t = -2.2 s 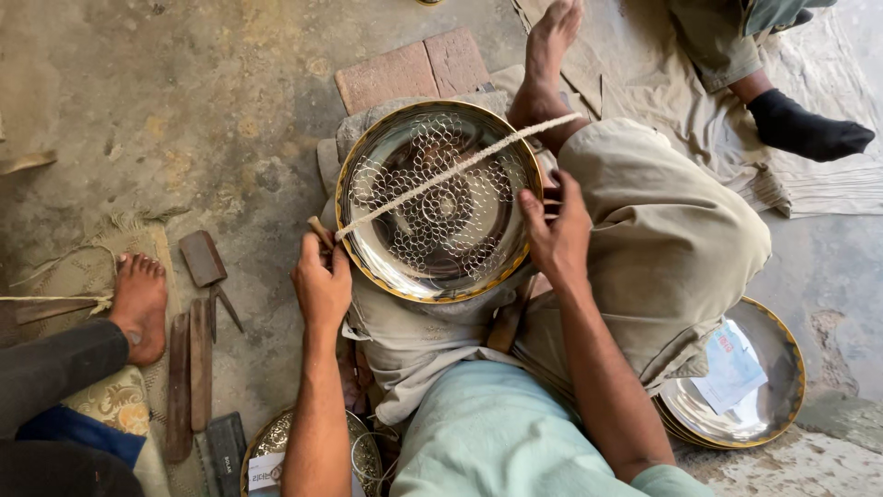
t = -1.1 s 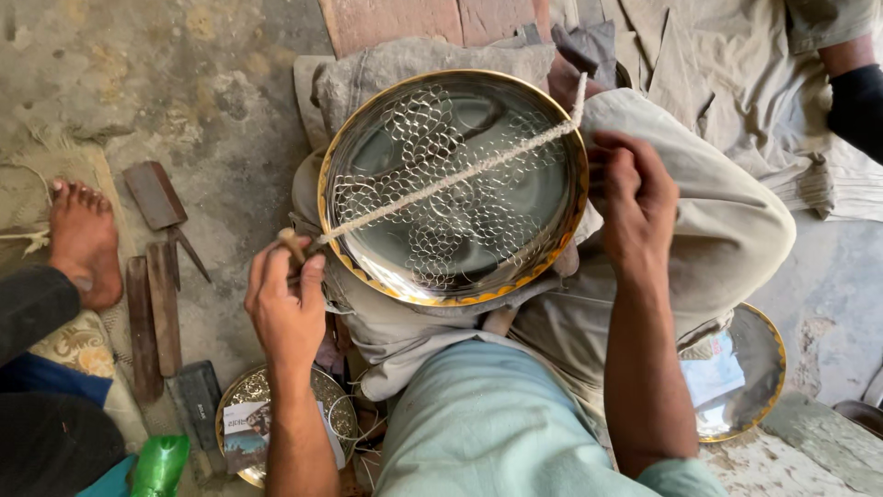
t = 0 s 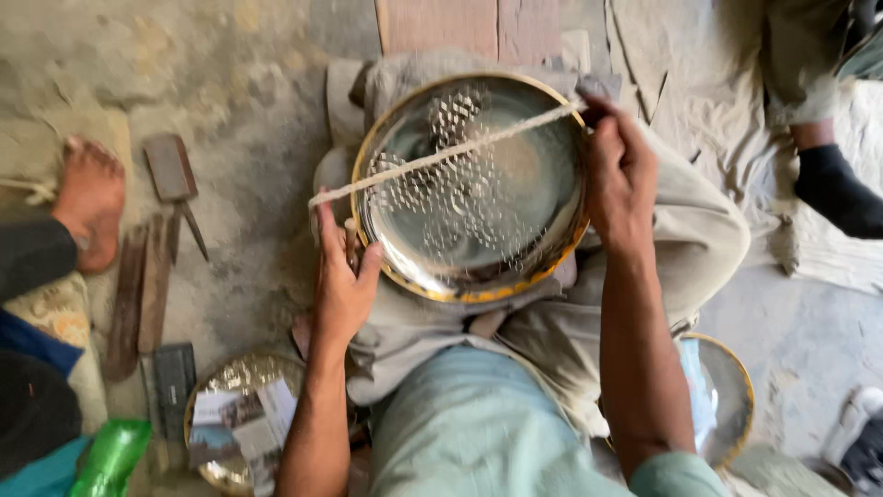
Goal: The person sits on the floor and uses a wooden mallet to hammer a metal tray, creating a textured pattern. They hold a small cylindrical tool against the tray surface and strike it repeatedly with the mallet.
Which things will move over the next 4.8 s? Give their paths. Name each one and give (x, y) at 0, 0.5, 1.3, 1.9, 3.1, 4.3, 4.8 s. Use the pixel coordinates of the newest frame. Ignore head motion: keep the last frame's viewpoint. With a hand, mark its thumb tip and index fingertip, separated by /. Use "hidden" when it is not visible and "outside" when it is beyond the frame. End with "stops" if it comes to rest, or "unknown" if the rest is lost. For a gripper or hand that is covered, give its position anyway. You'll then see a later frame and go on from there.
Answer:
small cylindrical punch: (353, 235) (317, 246) (381, 241) (416, 220) hidden (400, 240) (427, 216)
wooden mallet stick: (487, 324) (487, 324) (647, 307) (715, 263) (502, 206) (586, 229) (694, 253)
white rope: (453, 150) (439, 174) stops
left hand: (378, 247)/(335, 207) (351, 250)/(334, 238) (412, 251)/(394, 233) (446, 226)/(429, 219) (457, 253)/(450, 247) (446, 242)/(427, 236) (460, 235)/(443, 219)
right hand: (606, 124)/(588, 103) (565, 264)/(559, 249) (652, 338)/(660, 291) (646, 291)/(675, 271) (492, 177)/(483, 160) (623, 198)/(597, 159) (635, 280)/(669, 260)

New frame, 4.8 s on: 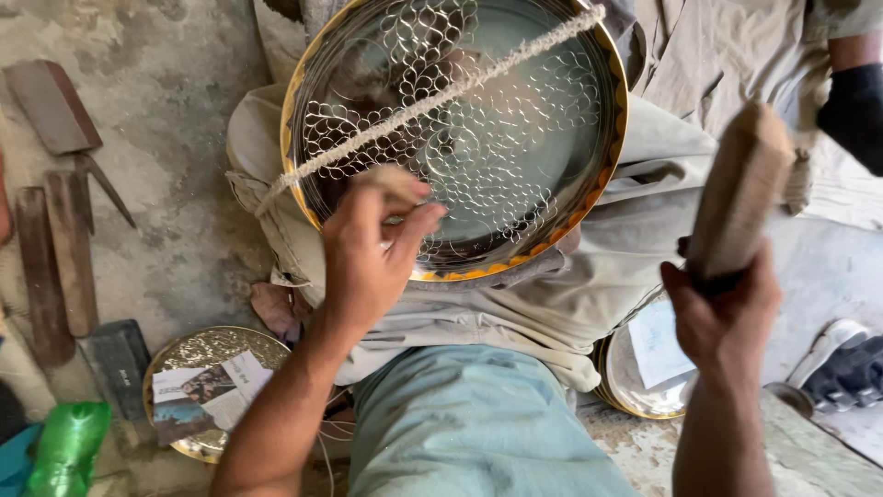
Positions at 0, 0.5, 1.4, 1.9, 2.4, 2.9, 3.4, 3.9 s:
small cylindrical punch: (396, 186) (532, 221) (518, 216) (510, 213) (544, 267) (534, 246) (474, 206) (438, 212)
wooden mallet stick: (734, 214) (657, 283) (537, 220) (654, 248) (624, 331) (603, 303) (674, 219) (578, 219)
left hand: (443, 212)/(419, 190) (492, 203)/(534, 207) (442, 223)/(425, 209) (492, 229)/(506, 202) (507, 242)/(534, 250) (486, 229)/(526, 232) (476, 224)/(478, 200) (462, 223)/(442, 218)
right hand: (663, 254)/(709, 229) (601, 314)/(645, 300) (602, 247)/(598, 200) (606, 311)/(647, 297) (567, 355)/(608, 340) (575, 322)/(611, 321) (604, 270)/(643, 256) (634, 247)/(646, 206)

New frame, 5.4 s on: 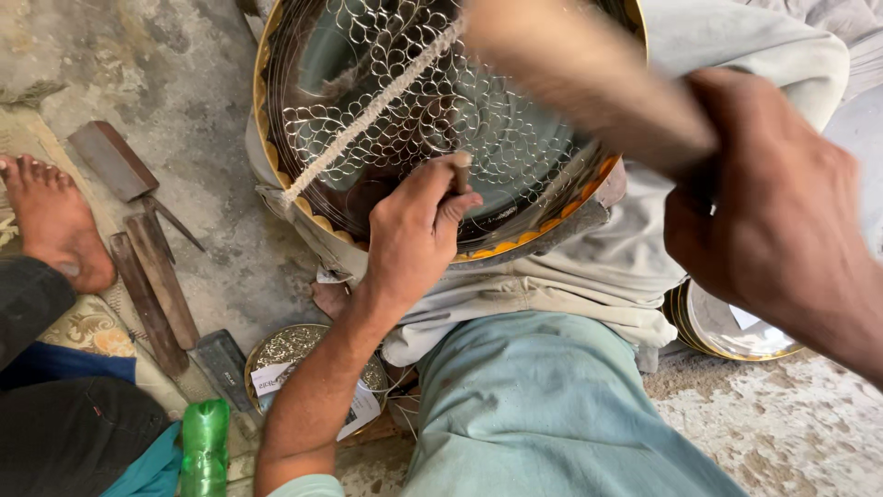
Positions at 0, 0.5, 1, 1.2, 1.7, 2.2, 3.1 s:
small cylindrical punch: (461, 175) (468, 167) (540, 187) (549, 225) (487, 181) (453, 162) (518, 189)
wooden mallet stick: (635, 108) (647, 99) (692, 198) (676, 255) (658, 194) (630, 135) (676, 216)
left hand: (479, 193)/(467, 162) (483, 190)/(468, 155) (494, 200)/(534, 180) (498, 214)/(553, 215) (493, 204)/(486, 173) (483, 188)/(459, 168) (494, 194)/(516, 170)
right hand: (683, 170)/(689, 70) (717, 153)/(707, 46) (674, 255)/(709, 197) (652, 286)/(701, 245) (683, 211)/(681, 158) (686, 189)/(688, 99) (701, 251)/(694, 188)

